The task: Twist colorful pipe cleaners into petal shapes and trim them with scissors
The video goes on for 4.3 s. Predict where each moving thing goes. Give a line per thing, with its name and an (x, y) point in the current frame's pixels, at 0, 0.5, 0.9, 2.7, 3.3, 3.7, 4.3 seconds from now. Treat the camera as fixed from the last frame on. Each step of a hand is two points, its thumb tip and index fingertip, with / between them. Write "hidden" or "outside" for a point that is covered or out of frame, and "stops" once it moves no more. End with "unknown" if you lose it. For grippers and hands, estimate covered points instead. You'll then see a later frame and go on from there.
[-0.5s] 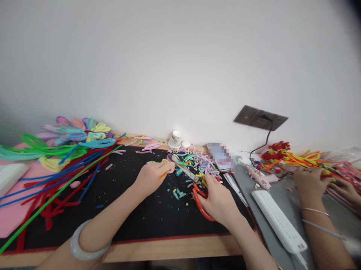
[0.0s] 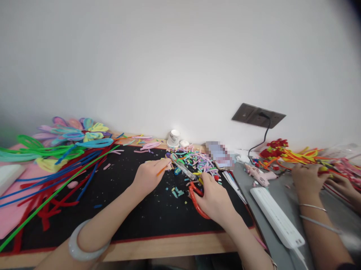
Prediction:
red and yellow handled scissors: (194, 180) (194, 181) (195, 181) hidden (214, 184) stops
left hand: (166, 165)/(171, 162) (166, 167)/(171, 163) (167, 167)/(171, 163) (175, 168)/(172, 176) (168, 157)/(166, 166) (168, 158)/(166, 166) (172, 163)/(168, 172)
right hand: (193, 188)/(200, 184) (194, 190)/(198, 184) (194, 190)/(199, 186) (195, 172)/(191, 166) (175, 166)/(170, 170) (179, 167)/(176, 168) (182, 164)/(181, 164)

